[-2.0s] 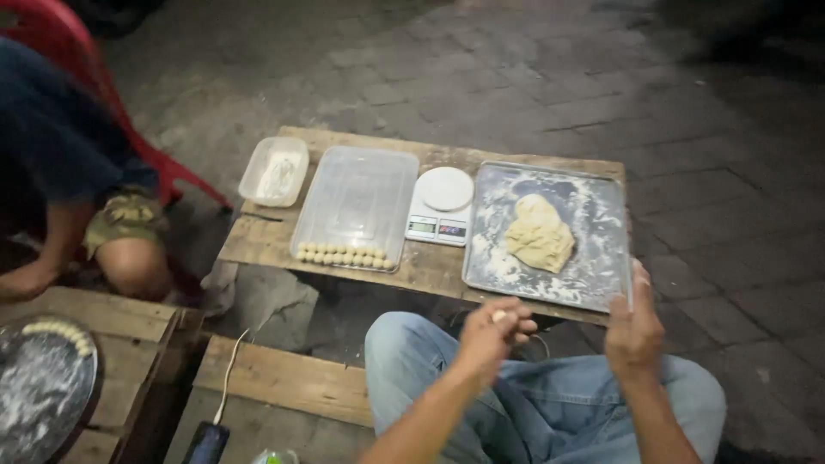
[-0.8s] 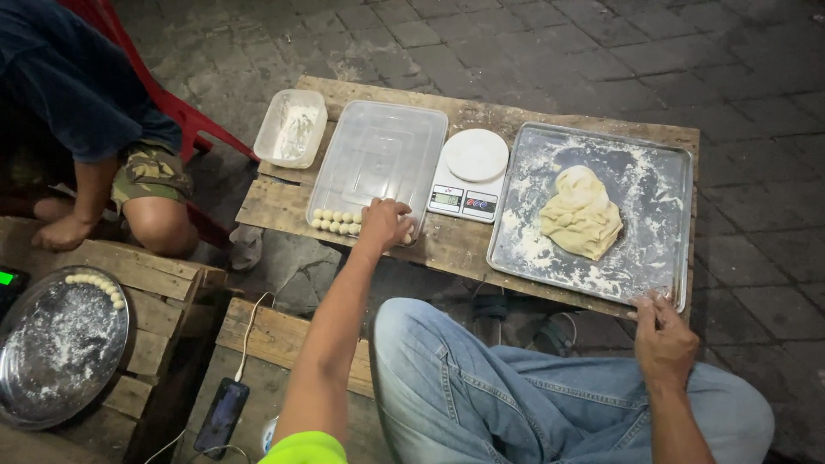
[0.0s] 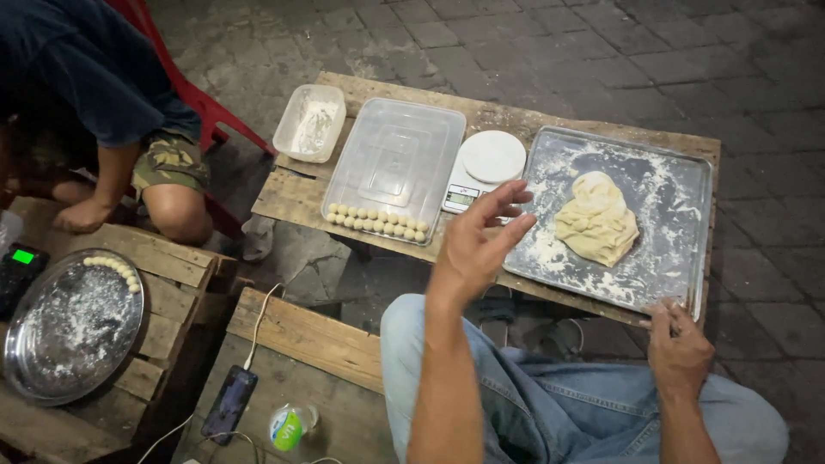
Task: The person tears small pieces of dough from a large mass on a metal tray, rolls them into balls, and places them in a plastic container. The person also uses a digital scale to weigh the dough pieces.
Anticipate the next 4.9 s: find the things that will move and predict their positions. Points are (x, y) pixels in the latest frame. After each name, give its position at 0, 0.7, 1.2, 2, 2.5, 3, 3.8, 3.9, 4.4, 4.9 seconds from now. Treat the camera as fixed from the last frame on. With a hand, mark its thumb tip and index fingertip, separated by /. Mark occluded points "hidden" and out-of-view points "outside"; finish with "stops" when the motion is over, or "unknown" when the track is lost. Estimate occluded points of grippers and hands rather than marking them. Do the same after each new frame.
large dough mass: (597, 220) (597, 220) (588, 206) (600, 175) (583, 192) (587, 193) (581, 201) (580, 201) (585, 188) (586, 182)
left hand: (531, 219)/(525, 181) (573, 363)/(579, 326) (576, 296)/(576, 291) (574, 292)/(575, 287) (579, 286)/(580, 288) (576, 286)/(577, 287) (581, 291)/(576, 290) (582, 292)/(578, 289) (591, 294)/(580, 286) (569, 289)/(578, 288)
right hand: (661, 309)/(663, 301) (621, 297)/(646, 280) (556, 237)/(598, 191) (590, 144)/(624, 155) (571, 192)/(598, 171) (575, 233)/(596, 187) (582, 206)/(588, 190) (571, 199)/(583, 180) (544, 162)/(573, 161) (572, 136)/(594, 153)

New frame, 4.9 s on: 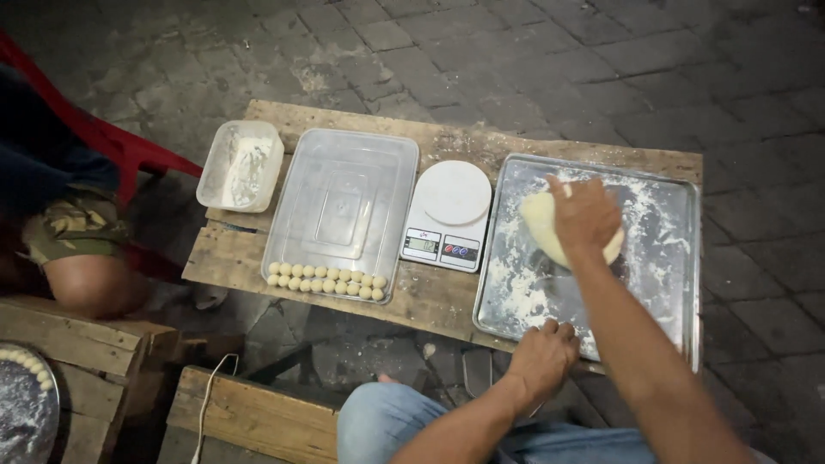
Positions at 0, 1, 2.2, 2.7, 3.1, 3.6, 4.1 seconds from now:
large dough mass: (567, 227) (620, 285) (598, 288) (557, 293) (560, 268) (566, 271) (571, 267)
left hand: (559, 353)/(569, 351) (568, 354)/(569, 352) (571, 368)/(571, 361) (581, 382)/(573, 355) (575, 387)/(576, 353) (572, 389)/(572, 370) (559, 362)/(558, 358)
right hand: (547, 177)/(573, 191) (599, 299)/(686, 286) (581, 303)/(629, 265) (525, 317)/(567, 260) (534, 264)/(580, 229) (565, 286)/(594, 237) (557, 301)/(576, 256)

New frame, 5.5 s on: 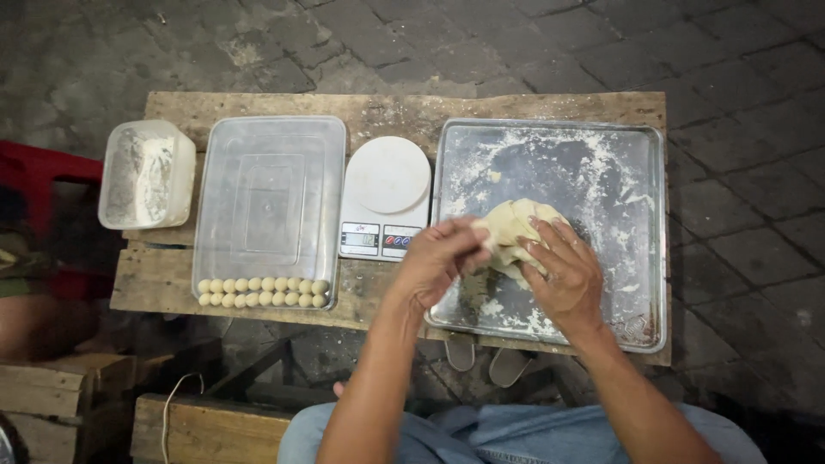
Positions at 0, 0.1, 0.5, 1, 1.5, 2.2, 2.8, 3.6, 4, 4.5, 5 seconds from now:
small dough ball: (481, 232) (441, 203) (389, 182) (384, 185) (384, 185) (384, 181) (387, 183) (508, 260) (526, 262) (533, 260) (514, 257)
left hand: (483, 230)/(479, 220) (451, 209)/(442, 196) (387, 180)/(382, 176) (502, 279)/(499, 262) (495, 267)/(491, 262) (381, 178)/(380, 172) (396, 184)/(390, 179) (501, 256)/(501, 246) (517, 263)/(518, 255) (527, 261)/(533, 277) (507, 248)/(520, 261)
right hand: (524, 260)/(521, 242) (520, 262)/(520, 242) (515, 265)/(518, 242) (517, 270)/(521, 244) (515, 267)/(520, 245) (518, 274)/(529, 246) (528, 263)/(542, 237) (503, 285)/(512, 256) (533, 272)/(539, 247) (540, 270)/(549, 247) (521, 270)/(524, 249)

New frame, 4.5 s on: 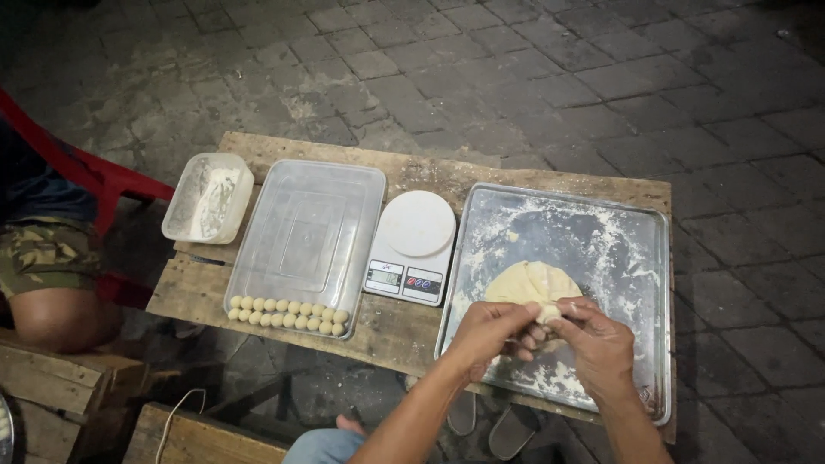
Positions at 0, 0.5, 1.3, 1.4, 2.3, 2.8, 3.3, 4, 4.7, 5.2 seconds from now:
small dough ball: (547, 313) (529, 307) (544, 311) (549, 311) (544, 318) (601, 315) hidden hidden hidden hidden
left hand: (541, 312)/(546, 328) (524, 298)/(534, 312) (531, 298)/(549, 315) (553, 314)/(566, 311) (537, 314)/(554, 309) (482, 281)/(489, 272) (530, 307)/(552, 303) (478, 296)/(529, 259) (482, 308)/(529, 279) (514, 308)/(554, 313)
right hand: (552, 327)/(562, 306) (535, 322)/(539, 303) (548, 316)/(559, 307) (555, 319)/(560, 311) (542, 327)/(548, 312) (596, 328)/(604, 302) (519, 360)/(531, 351) (442, 404)/(447, 340) (455, 356)/(455, 301) (483, 344)/(487, 280)

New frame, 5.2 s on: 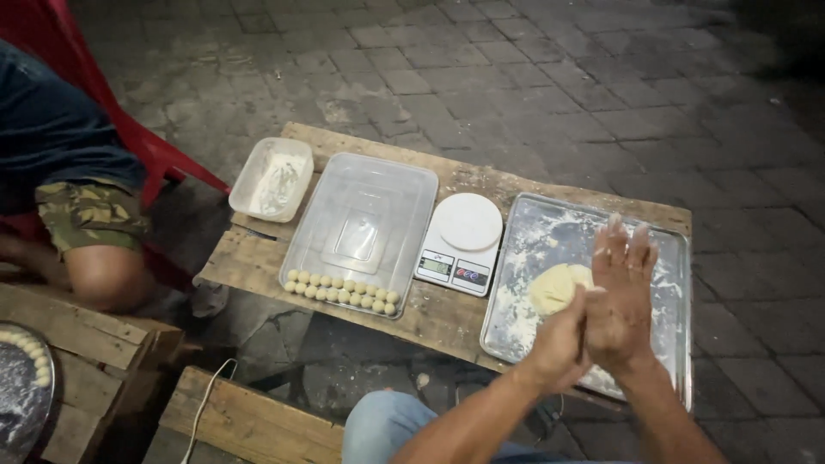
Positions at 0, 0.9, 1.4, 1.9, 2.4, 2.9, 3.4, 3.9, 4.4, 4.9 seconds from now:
small dough ball: hidden hidden hidden hidden (527, 297) (321, 259) (295, 259) (294, 261) (296, 265) (300, 266)
left hand: (576, 290)/(610, 297) (555, 284)/(597, 265) (565, 302)/(594, 305) (567, 280)/(580, 265) (550, 300)/(541, 288) (333, 256)/(326, 247) (300, 258)/(290, 253) (295, 260)/(290, 259) (291, 262)/(292, 262) (165, 385)/(165, 362)
right hand: (578, 300)/(590, 246) (535, 334)/(546, 280) (563, 291)/(573, 244) (547, 320)/(551, 286) (633, 346)/(640, 309) (655, 419)/(657, 396) (647, 409)/(647, 394) (649, 405)/(643, 396) (650, 405)/(648, 398) (658, 407)/(659, 396)

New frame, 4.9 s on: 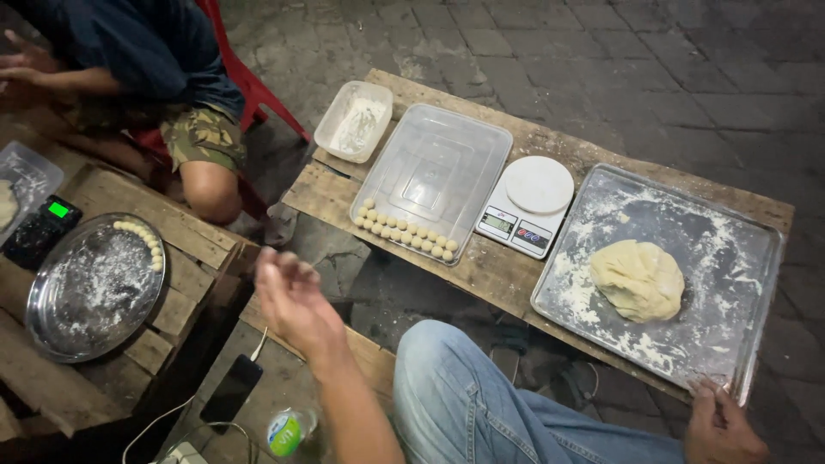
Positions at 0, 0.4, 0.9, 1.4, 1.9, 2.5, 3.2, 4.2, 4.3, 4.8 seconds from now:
small dough piece: hidden hidden hidden (662, 313) (662, 311) (667, 307) (666, 315) (666, 311) (670, 317) (686, 299)
left hand: (271, 264)/(271, 248) (476, 347)/(476, 326) (595, 348)/(592, 326) (592, 343)/(599, 331) (597, 341)/(606, 337) (602, 339)/(603, 340) (626, 348)/(627, 344) (646, 325)/(654, 306) (663, 313)/(672, 291) (661, 310)/(664, 290)
right hand: (707, 388)/(711, 380) (713, 394)/(711, 385) (678, 354)/(695, 344) (650, 308)/(683, 306) (659, 313)/(666, 302) (661, 310)/(667, 300) (662, 313)/(677, 306) (661, 313)/(674, 304) (663, 314)/(675, 304) (691, 299)/(696, 293)

